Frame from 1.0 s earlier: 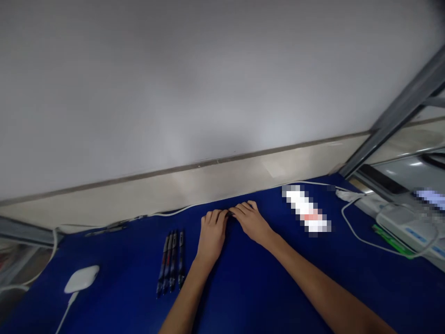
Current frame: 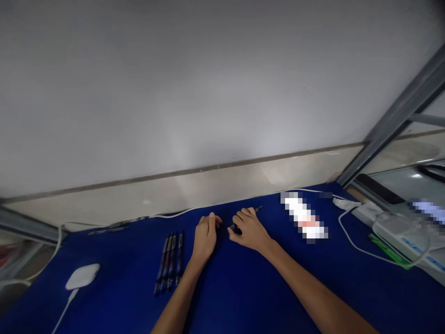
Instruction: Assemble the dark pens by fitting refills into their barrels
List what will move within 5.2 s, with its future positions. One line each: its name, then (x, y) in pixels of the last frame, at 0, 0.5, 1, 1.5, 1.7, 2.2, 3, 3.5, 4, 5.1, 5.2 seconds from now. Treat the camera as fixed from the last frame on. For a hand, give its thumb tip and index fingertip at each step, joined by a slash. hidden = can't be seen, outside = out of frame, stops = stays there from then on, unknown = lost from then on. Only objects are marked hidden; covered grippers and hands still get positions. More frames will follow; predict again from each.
bunch of dark pens: (169, 263) (169, 263) (169, 263) (169, 263) (169, 263) (162, 271) (216, 242) stops
dark pen: (243, 221) (240, 223) (240, 225) (243, 225) (245, 230) (250, 255) (257, 246) (265, 243) (255, 252) (227, 257) (225, 261)
left hand: (213, 214)/(221, 222) (217, 215)/(223, 225) (217, 216)/(224, 226) (220, 220)/(224, 229) (222, 223)/(223, 232) (201, 243)/(198, 237) (218, 254)/(219, 231) (216, 247)/(219, 226) (219, 254)/(217, 229) (213, 257)/(214, 262) (212, 254)/(213, 253)
right hand: (228, 229)/(234, 228) (228, 229)/(233, 229) (228, 232)/(233, 231) (229, 237)/(234, 233) (230, 240)/(235, 237) (235, 269)/(242, 266) (238, 259)/(247, 257) (247, 248)/(253, 251) (239, 265)/(244, 263) (245, 250)/(236, 249) (243, 254)/(234, 254)

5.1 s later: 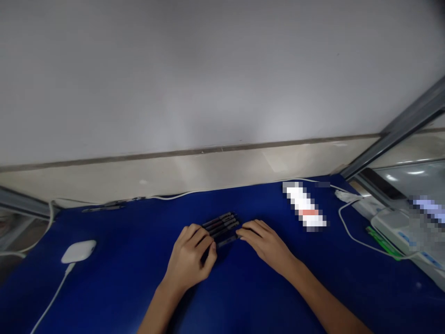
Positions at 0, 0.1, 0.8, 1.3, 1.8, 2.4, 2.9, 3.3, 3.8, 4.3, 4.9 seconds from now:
bunch of dark pens: (218, 226) (218, 227) (224, 225) (230, 227) (227, 228) (227, 228) (228, 227) (229, 227) (229, 228) (226, 232) (226, 227)
left hand: (213, 241)/(213, 246) (212, 238)/(213, 237) (221, 238)/(221, 217) (228, 238)/(229, 214) (194, 219)/(203, 204) (204, 222)/(206, 209) (228, 241)/(226, 215) unknown
right hand: (245, 236)/(236, 234) (243, 239)/(233, 238) (243, 234)/(235, 223) (239, 237)/(234, 215) (259, 210)/(247, 198) (251, 216)/(243, 205) (236, 238)/(232, 213) (234, 240)/(230, 216) stops

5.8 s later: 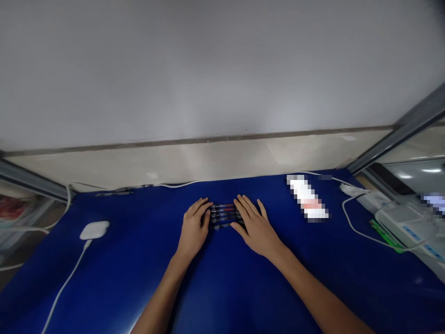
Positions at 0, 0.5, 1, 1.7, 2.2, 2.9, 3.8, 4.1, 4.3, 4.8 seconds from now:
left hand: (209, 210)/(214, 203) (210, 212)/(214, 204) (212, 216)/(214, 207) (213, 219)/(214, 209) (219, 228)/(215, 209) (218, 226)/(215, 208) (218, 226)/(215, 208) (219, 227)/(214, 204) (208, 212)/(209, 194) (185, 208)/(200, 192)

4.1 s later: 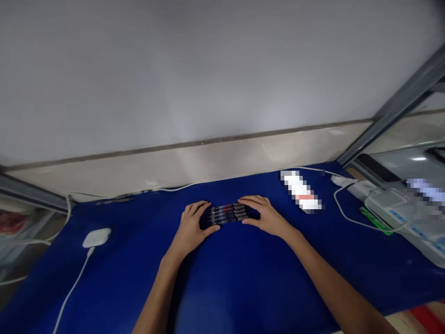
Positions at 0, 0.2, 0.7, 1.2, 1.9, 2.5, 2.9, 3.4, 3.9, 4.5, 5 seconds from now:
dark pen: (229, 221) (230, 222) (230, 222) (230, 222) (230, 222) (228, 224) (228, 230) (233, 224) (233, 226) (232, 221) (232, 222)
left hand: (218, 225)/(213, 203) (207, 211)/(207, 194) (185, 208)/(199, 193) unknown
right hand: (243, 220)/(237, 200) (252, 202)/(245, 189) (266, 194)/(249, 185) (266, 196)/(248, 185) (264, 193)/(251, 185) (242, 223)/(240, 222) (240, 230)/(240, 229) (242, 224)/(240, 226) (241, 228)/(236, 226) (241, 226)/(241, 218) (245, 222)/(240, 207)

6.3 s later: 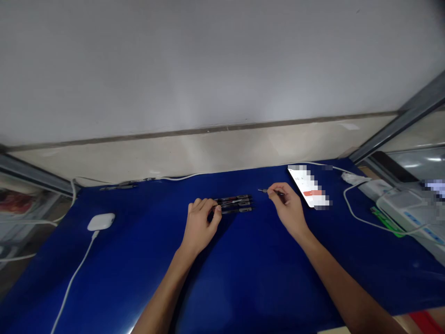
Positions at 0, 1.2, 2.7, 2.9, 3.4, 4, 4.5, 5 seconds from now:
dark pen cap: (267, 191) (263, 190) (263, 190) (263, 190) (260, 190) (270, 197) (261, 200) (259, 202)
right hand: (270, 191)/(269, 191) (254, 205)/(252, 209) (254, 205)/(253, 216) (252, 207)/(250, 210) (263, 198)/(254, 195) (265, 196)/(265, 196) (258, 202)/(255, 198) (258, 204)/(255, 198)

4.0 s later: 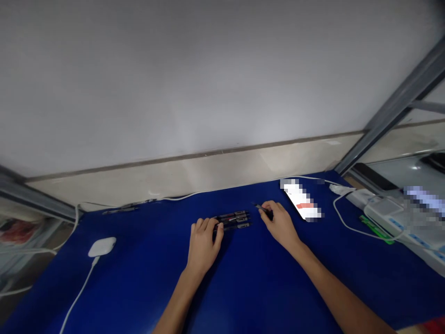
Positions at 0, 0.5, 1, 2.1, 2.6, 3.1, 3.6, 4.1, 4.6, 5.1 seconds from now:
dark pen: (231, 227) (231, 226) (232, 227) (237, 229) (237, 232) (239, 232) (239, 232) (240, 234) (238, 225) (239, 226)
dark pen cap: (264, 211) (255, 214) (254, 215) (245, 228) (241, 230) (243, 231) (245, 230) hidden hidden hidden
left hand: (221, 224)/(220, 227) (222, 225)/(222, 227) (223, 225)/(223, 227) (235, 233)/(237, 229) (237, 235)/(239, 229) (237, 236)/(238, 230) (236, 235)/(238, 230) (235, 235)/(237, 231) (228, 231)/(233, 219) (228, 232)/(232, 225)
right hand: (261, 210)/(261, 210) (254, 215)/(252, 212) (254, 217)/(252, 212) (245, 230)/(245, 230) (246, 231)/(244, 233) (246, 231)/(247, 236) (246, 232)/(245, 233) (247, 229)/(248, 241) (249, 227)/(243, 225) (250, 227)/(246, 226)

